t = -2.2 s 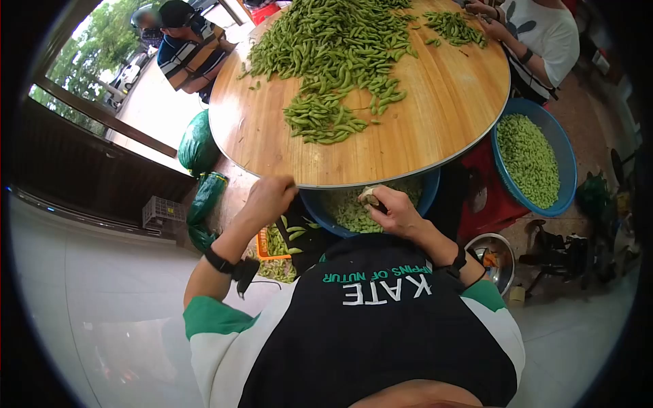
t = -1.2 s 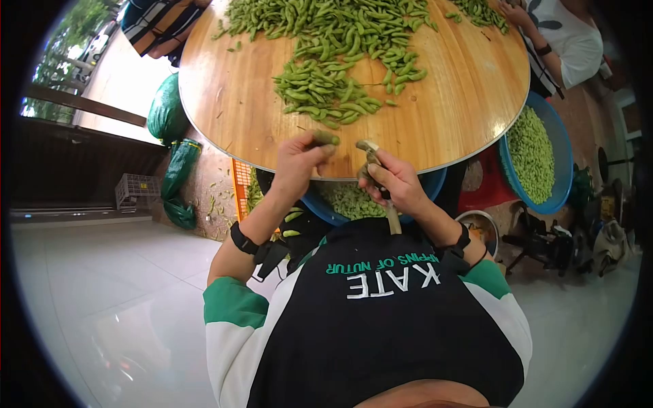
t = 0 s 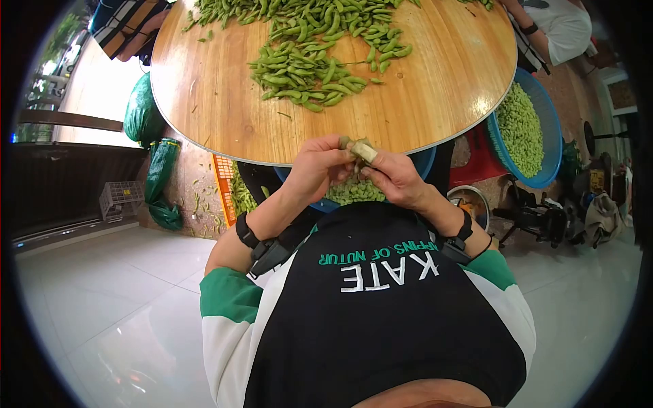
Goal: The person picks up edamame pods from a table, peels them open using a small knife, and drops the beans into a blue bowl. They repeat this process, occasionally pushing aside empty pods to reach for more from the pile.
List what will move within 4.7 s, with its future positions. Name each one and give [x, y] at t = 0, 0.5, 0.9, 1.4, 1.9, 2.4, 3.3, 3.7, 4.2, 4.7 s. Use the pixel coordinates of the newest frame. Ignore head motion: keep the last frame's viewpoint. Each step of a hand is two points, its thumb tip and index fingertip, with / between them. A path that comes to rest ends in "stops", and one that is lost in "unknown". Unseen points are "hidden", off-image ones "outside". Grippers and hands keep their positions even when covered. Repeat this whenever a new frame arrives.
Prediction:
small knife: [375, 173] [389, 174] [392, 187] [386, 183] [390, 182] [397, 188] [387, 165] [386, 185] stops
green edamame pod: hidden hidden [311, 103] [358, 135] [361, 137] [366, 138] [367, 156] hidden hidden hidden
green edamame pod: hidden hidden hidden hidden hidden hidden hidden hidden [278, 92] [355, 132]
left hand: [351, 150]/[353, 154] [282, 159]/[277, 154] [312, 116]/[310, 105] [352, 143]/[349, 134] [351, 140]/[353, 133] [357, 143]/[357, 133] [356, 169]/[356, 162] [253, 172]/[263, 161] [287, 104]/[286, 96] [344, 139]/[344, 142]
right hand: [367, 170]/[355, 147] [374, 175]/[363, 157] [374, 167]/[362, 155] [371, 146]/[353, 131] [374, 151]/[358, 135] [382, 146]/[362, 131] [377, 160]/[381, 145] [368, 191]/[367, 175] [371, 161]/[358, 151] [371, 151]/[351, 136]

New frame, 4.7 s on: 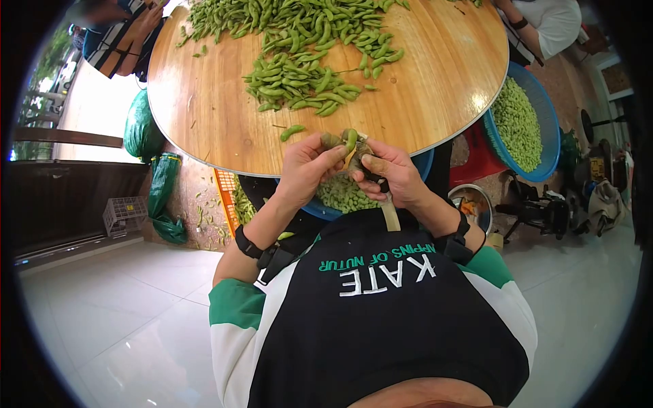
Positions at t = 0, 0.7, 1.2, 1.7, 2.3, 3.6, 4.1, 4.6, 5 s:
small knife: [385, 192] [389, 194] [389, 195] [386, 163] [380, 184] [388, 176] [384, 192] [387, 192] [381, 171]
green edamame pod: [351, 141] [355, 144] [357, 141] [361, 156] [362, 176] hidden hidden hidden hidden
green edamame pod: [292, 132] [292, 132] [292, 132] [292, 132] [292, 132] [294, 126] [345, 142] [353, 149] [357, 158]
left hand: [341, 148]/[341, 151] [343, 145]/[344, 150] [350, 157]/[345, 154] [354, 165]/[353, 163] [356, 180]/[358, 180] [296, 136]/[292, 132] [336, 147]/[337, 151] [346, 150]/[347, 150] [350, 152]/[356, 154]
right hand: [367, 158]/[347, 145] [375, 155]/[350, 145] [375, 154]/[351, 142] [368, 161]/[370, 133] [372, 180]/[374, 171] [368, 182]/[364, 173] [363, 161]/[347, 152] [369, 162]/[349, 150] [369, 174]/[356, 152]

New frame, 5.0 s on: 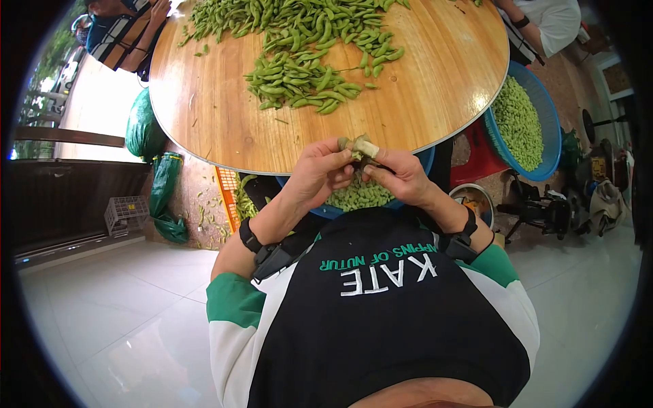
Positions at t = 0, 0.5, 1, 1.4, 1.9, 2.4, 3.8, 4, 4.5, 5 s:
small knife: [382, 168] [388, 170] [383, 191] [386, 171] [393, 184] [391, 186] [390, 187] [385, 158] [378, 191] [390, 187]
green edamame pod: hidden hidden hidden [326, 99] [359, 135] [356, 138] [362, 141] [361, 146] hidden hidden
left hand: [350, 149]/[356, 151] [358, 160]/[359, 165] [278, 195]/[271, 191] [330, 111]/[323, 105] [354, 142]/[353, 139] [350, 148]/[354, 145] [351, 143]/[353, 151] [355, 153]/[351, 157] [261, 203]/[264, 189] [301, 113]/[299, 103]
right hand: [369, 171]/[356, 149] [369, 174]/[360, 154] [364, 204]/[366, 190] [377, 179]/[365, 160] [376, 150]/[359, 138] [371, 154]/[354, 147] [368, 158]/[358, 147] [368, 154]/[369, 132] [365, 196]/[359, 181] [369, 160]/[355, 151]

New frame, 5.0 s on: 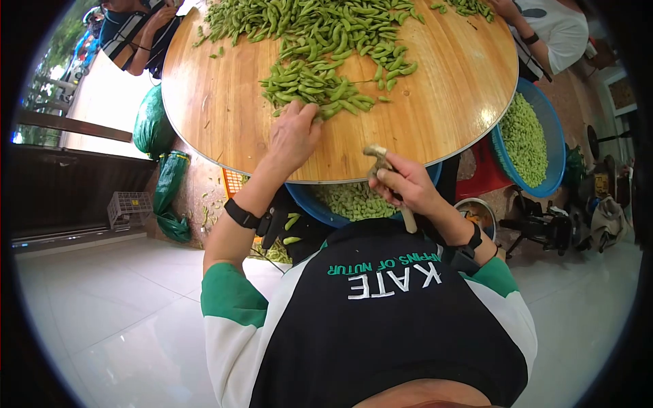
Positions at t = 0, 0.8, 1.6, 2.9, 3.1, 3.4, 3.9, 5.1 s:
small knife: [399, 200] [396, 197] [387, 183] [405, 205] [406, 205] [404, 204] [397, 180] [399, 194]
green edamame pod: [314, 113] [361, 148] [364, 164] [375, 164] [375, 164] [376, 169] [375, 167] hidden
left hand: [315, 122]/[314, 112] [352, 152]/[357, 151] [360, 151]/[363, 154] [370, 173]/[370, 169] [370, 171]/[370, 166] [363, 170]/[367, 168] [370, 170]/[371, 170] [362, 148]/[362, 150]
right hand: [381, 173]/[367, 163] [376, 168]/[361, 150] [376, 175]/[367, 153] [390, 182]/[371, 157] [389, 181]/[370, 165] [387, 181]/[369, 166] [376, 186]/[373, 159] [383, 162]/[373, 160]

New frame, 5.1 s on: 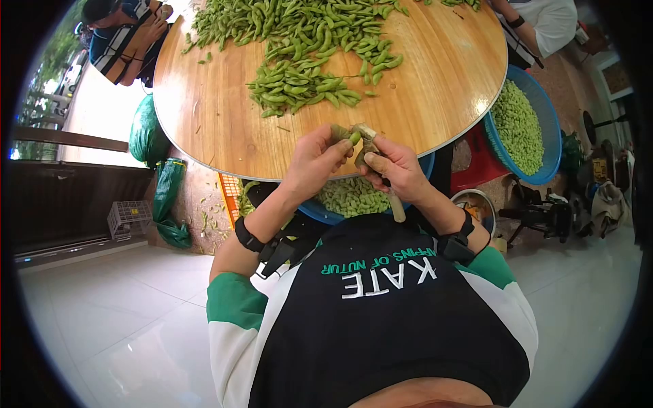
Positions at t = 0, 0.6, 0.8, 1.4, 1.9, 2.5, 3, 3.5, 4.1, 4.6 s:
small knife: [388, 187] [387, 190] [377, 172] [396, 180] [400, 180] [390, 186] [390, 187] [397, 189] [401, 194] [391, 184]
green edamame pod: [354, 138] [357, 147] [356, 159] hidden hidden hidden hidden hidden hidden hidden
green edamame pod: hidden hidden hidden hidden [322, 91] [359, 131] [362, 136] [367, 139] [370, 156] [368, 171]
left hand: [348, 143]/[349, 145] [345, 146]/[351, 148] [350, 146]/[356, 152] [300, 144]/[293, 139] [326, 92]/[322, 89] [348, 141]/[355, 136] [350, 144]/[355, 139] [354, 148]/[359, 141] [355, 152]/[364, 160] [360, 169]/[371, 168]
right hand: [370, 155]/[359, 155] [369, 161]/[354, 149] [365, 168]/[353, 145] [376, 169]/[363, 153] [389, 147]/[371, 132] [379, 148]/[358, 132] [376, 153]/[357, 135] [383, 146]/[363, 138] [381, 169]/[363, 147] [379, 186]/[366, 162]

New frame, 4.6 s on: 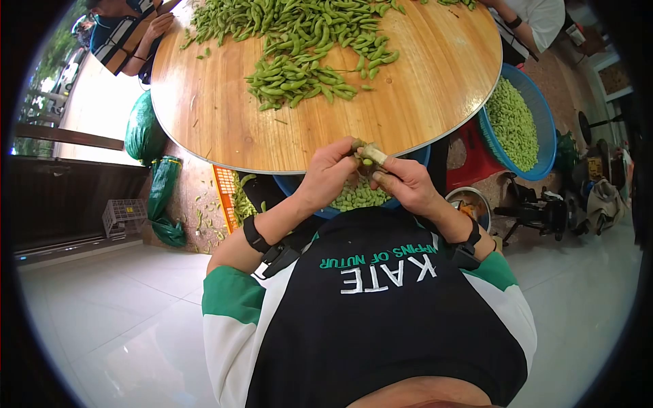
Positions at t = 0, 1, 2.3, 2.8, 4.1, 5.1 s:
small knife: [388, 173] [397, 192] [393, 184] [378, 188] [385, 181] [392, 183]
left hand: [357, 159]/[368, 158] [361, 154]/[364, 148] [369, 172]/[365, 166] [273, 186]/[268, 182] [346, 141]/[343, 137] [354, 142]/[350, 135]
right hand: [376, 176]/[363, 152] [381, 162]/[363, 143] [380, 157]/[376, 151] [362, 189]/[355, 183] [369, 147]/[350, 132] [379, 140]/[362, 129]

